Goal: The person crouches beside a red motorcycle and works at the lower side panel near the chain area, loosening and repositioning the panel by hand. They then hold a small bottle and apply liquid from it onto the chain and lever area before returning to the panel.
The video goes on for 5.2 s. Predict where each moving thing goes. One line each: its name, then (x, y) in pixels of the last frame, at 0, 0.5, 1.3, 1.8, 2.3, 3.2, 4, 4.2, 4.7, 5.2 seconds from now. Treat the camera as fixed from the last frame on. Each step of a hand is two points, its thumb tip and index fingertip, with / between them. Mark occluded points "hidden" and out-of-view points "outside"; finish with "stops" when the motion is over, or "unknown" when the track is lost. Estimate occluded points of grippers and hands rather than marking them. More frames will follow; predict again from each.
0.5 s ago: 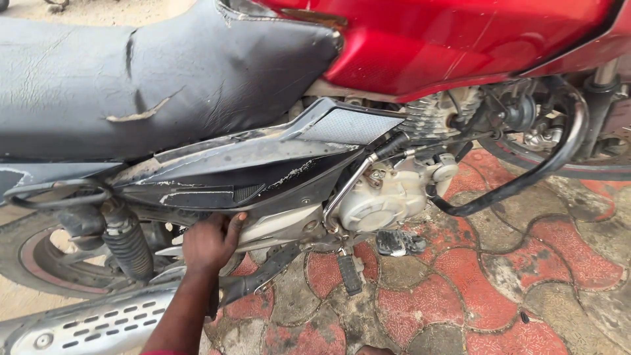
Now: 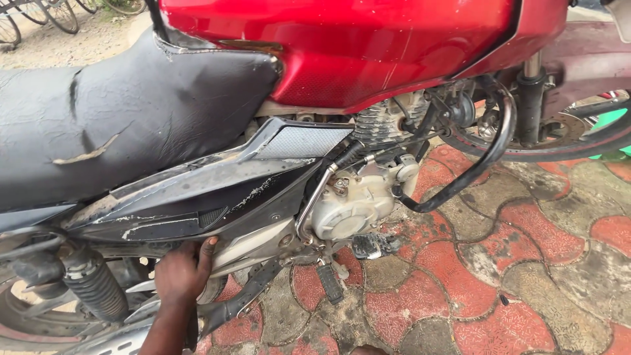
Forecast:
left hand: (215, 240)/(199, 252) (209, 243)/(194, 256) (224, 246)/(205, 259) (212, 239)/(193, 247) (215, 244)/(182, 245) (214, 241)/(190, 247) (217, 241)/(199, 253) (217, 242)/(198, 254) (213, 243)/(192, 258) (217, 247)/(197, 253)

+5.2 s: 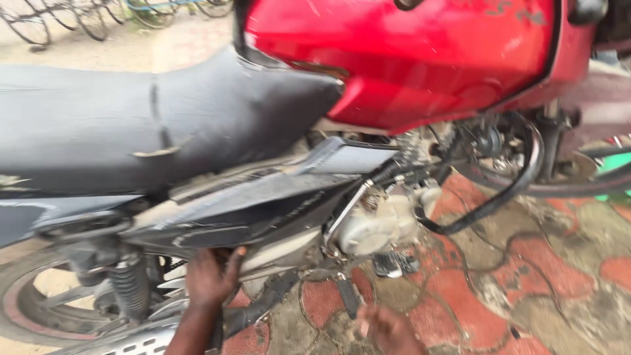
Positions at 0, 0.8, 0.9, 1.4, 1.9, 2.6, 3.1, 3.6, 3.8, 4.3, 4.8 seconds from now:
black and grey motorcycle side panel: (266, 202) (235, 211) (229, 214) (244, 201) (257, 203) stops
black spark plug cap with lead: hidden hidden hidden hidden hidden hidden (449, 154) (467, 132) (470, 131) (402, 165) (432, 159)
left hand: (243, 253)/(221, 259) (233, 259)/(214, 266) (226, 256)/(216, 262) (222, 251)/(218, 247) (208, 252)/(194, 272) (206, 276)/(191, 292) (215, 262)/(198, 268) (212, 256)/(198, 256) (213, 256)/(198, 254) (217, 255)/(203, 257) (219, 250)/(208, 249)
right hand: (368, 325)/(364, 310) (313, 158)/(320, 145) (308, 157)/(317, 143) (368, 294)/(364, 279) (462, 158)/(452, 147) (428, 169)/(438, 159) (465, 163)/(477, 159) (482, 143)/(482, 136) (491, 140)/(497, 134) (398, 182)/(403, 161) (431, 262)/(450, 223)

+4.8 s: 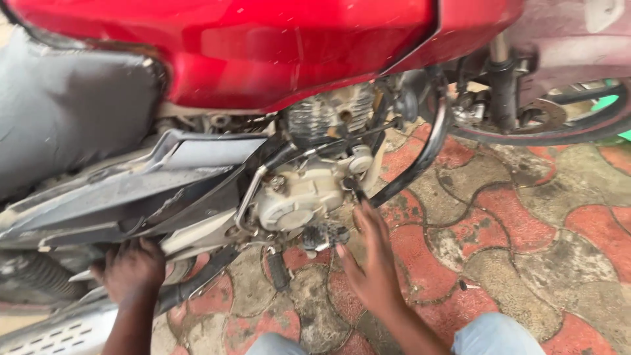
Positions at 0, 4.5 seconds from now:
black spark plug cap with lead: (343, 130) (362, 113)
left hand: (142, 236)/(138, 232) (375, 125)/(356, 148)

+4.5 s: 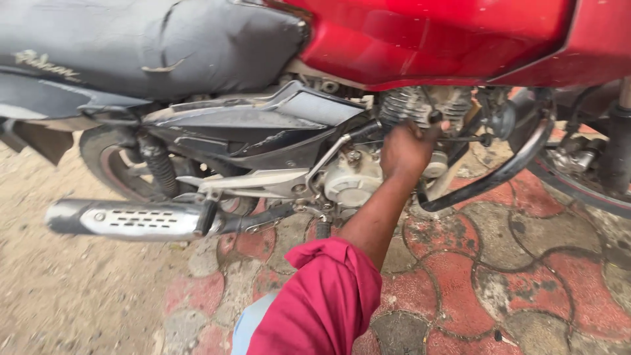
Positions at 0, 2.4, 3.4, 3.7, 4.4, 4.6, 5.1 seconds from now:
black and grey motorcycle side panel: (256, 128) (256, 128) (256, 128) (256, 128) (256, 128) (256, 128) (240, 120)
small screwdriver-like tool: hidden hidden hidden (300, 287) (268, 194) (269, 179) (272, 172)
black spark plug cap with lead: (435, 116) hidden (418, 99) stops
left hand: (444, 129)/(417, 147) (202, 206)/(191, 175) (303, 319)/(301, 322) (298, 275)/(303, 275) (218, 166)/(226, 164) (182, 161)/(174, 158) (205, 177)/(199, 159)

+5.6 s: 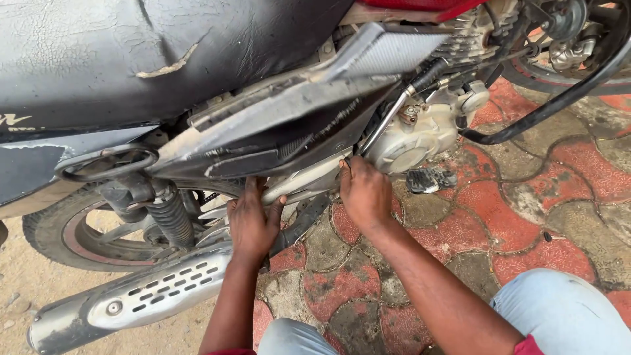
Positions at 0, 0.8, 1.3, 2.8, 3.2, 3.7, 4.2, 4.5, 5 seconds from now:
black and grey motorcycle side panel: (301, 116) (296, 119) (292, 120) (280, 120) (284, 128) (281, 119) (290, 121) (285, 124) (300, 129)
left hand: (282, 197)/(252, 172) (283, 176)/(274, 179) (283, 177)/(273, 181) (277, 179)/(272, 175) (279, 182)/(278, 178) (282, 173)/(279, 171) (278, 175)/(278, 173) (281, 176)/(268, 171) (272, 199)/(274, 189)
right hand: (348, 165)/(351, 170) (349, 160)/(347, 166) (349, 160)/(349, 168) (405, 9)/(400, 31) (412, 5)/(395, 30) (424, 22)/(405, 41) (444, 12)/(410, 22) (438, 22)/(420, 42) (446, 18)/(426, 44)

